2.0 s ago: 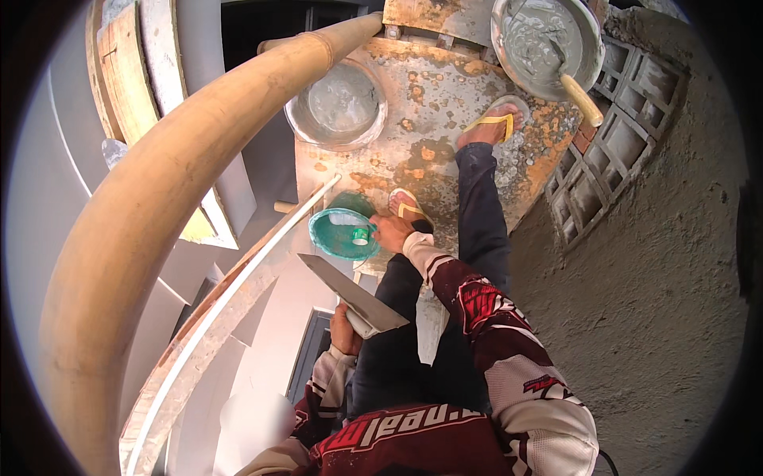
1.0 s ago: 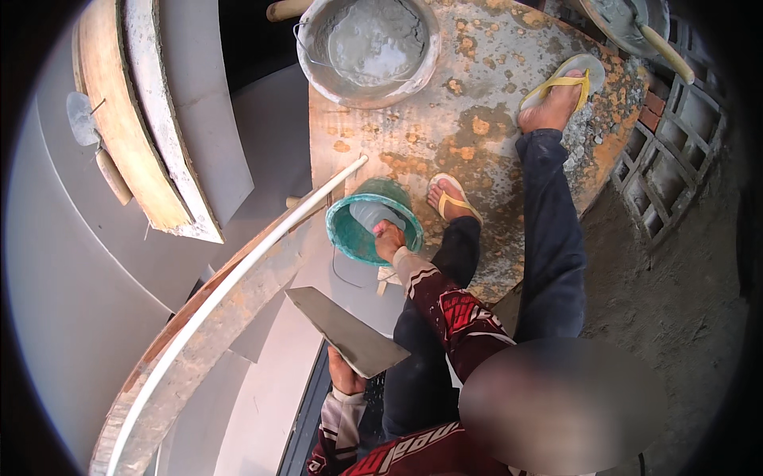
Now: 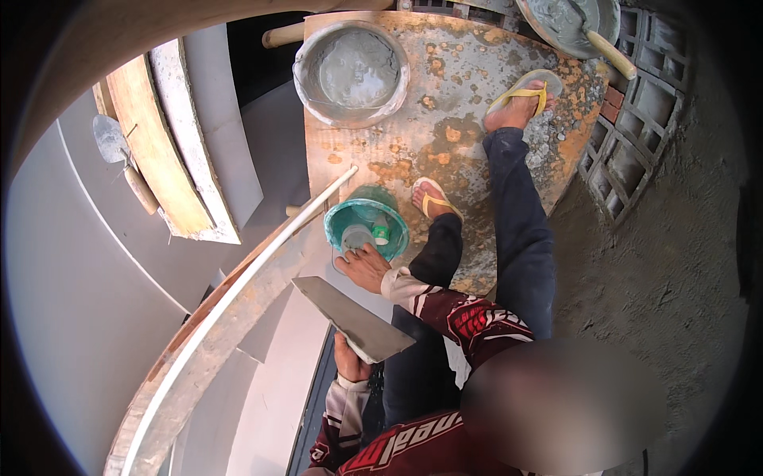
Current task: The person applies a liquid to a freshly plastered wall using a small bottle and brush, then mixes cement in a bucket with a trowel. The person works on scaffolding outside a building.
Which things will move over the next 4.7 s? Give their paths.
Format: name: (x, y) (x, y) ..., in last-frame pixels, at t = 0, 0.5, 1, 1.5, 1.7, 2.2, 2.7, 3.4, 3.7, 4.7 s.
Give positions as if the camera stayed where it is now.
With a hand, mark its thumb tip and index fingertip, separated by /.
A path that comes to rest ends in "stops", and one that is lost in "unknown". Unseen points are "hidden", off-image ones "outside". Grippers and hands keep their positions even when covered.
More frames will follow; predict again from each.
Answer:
flat steel plastering trowel: (354, 321) (359, 303) (384, 273) (404, 232) (412, 235) (445, 225) (436, 160) (451, 158) (443, 167) (493, 166)
translucent plastic bottle: (356, 240) (414, 151) (499, 54) (512, 58) (513, 63) outside outside stops
wooden-handled mixing trowel: (594, 38) (594, 38) (594, 38) (594, 38) (594, 38) (594, 38) (594, 38) (617, 44) outside outside
left hand: (344, 327)/(358, 318) (350, 312)/(363, 304) (367, 288)/(388, 279) (384, 249)/(409, 241) (389, 247)/(414, 241) (419, 239)/(445, 235) (419, 178)/(444, 186) (430, 167)/(437, 184) (427, 183)/(433, 199) (474, 172)/(483, 197)
right hand: (353, 267)/(349, 263) (433, 161)/(420, 131) (545, 27)/(527, 8) (555, 22)/(537, 7) (561, 22)/(542, 9) outside outside (627, 58)/(633, 58) outside outside

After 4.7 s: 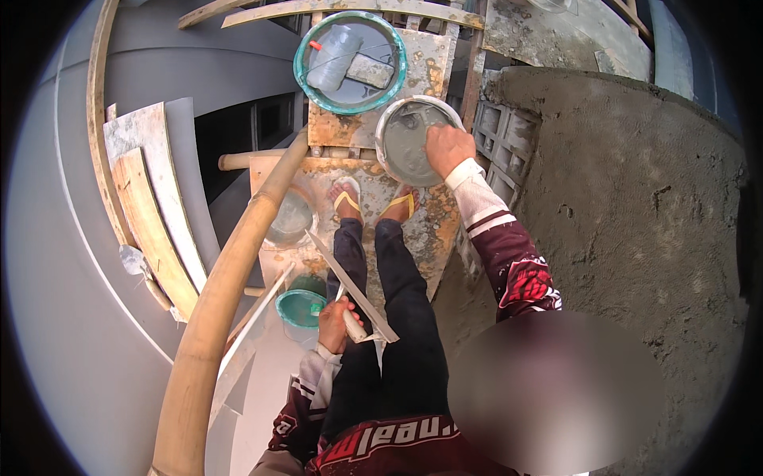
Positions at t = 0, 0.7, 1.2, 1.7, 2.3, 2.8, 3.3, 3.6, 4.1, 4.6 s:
flat steel plastering trowel: (353, 292) (343, 264) (353, 256) (348, 257) (352, 250) (336, 265) (341, 258) (342, 253) (344, 252) (349, 254)
wooden-handled mixing trowel: (429, 129) (417, 159) (441, 142) (420, 134) (441, 167) (445, 145) (427, 159) (419, 155) (422, 156) (426, 166)
left hand: (344, 297)/(350, 306) (339, 277)/(343, 285) (344, 263)/(348, 271) (346, 272)/(346, 279) (347, 263)/(341, 268) (337, 282)/(337, 288) (342, 275)/(339, 281) (343, 273)/(339, 278) (346, 274)/(342, 279) (351, 275)/(348, 281)
right hand: (433, 140)/(436, 140) (422, 173)/(424, 155) (442, 158)/(453, 150) (415, 142)/(423, 142) (440, 186)/(449, 170) (444, 163)/(451, 147) (428, 171)/(428, 167) (417, 170)/(424, 161) (414, 173)/(423, 165) (426, 185)/(435, 171)

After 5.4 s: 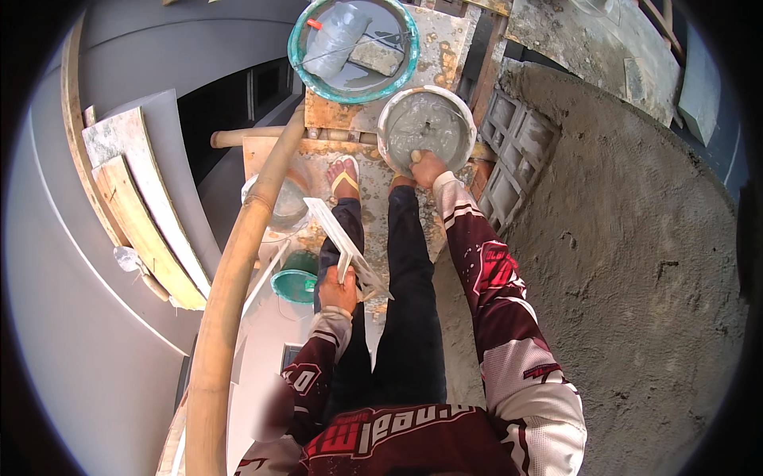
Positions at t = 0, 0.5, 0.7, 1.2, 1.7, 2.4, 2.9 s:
wooden-handled mixing trowel: (417, 151) (437, 146) (426, 135) (421, 151) (426, 177) (418, 147) (435, 146)
right hand: (416, 165)/(422, 152) (433, 169)/(445, 154) (425, 146)/(432, 135) (408, 174)/(423, 166) (431, 199)/(435, 183) (418, 172)/(423, 155) (433, 171)/(444, 153)

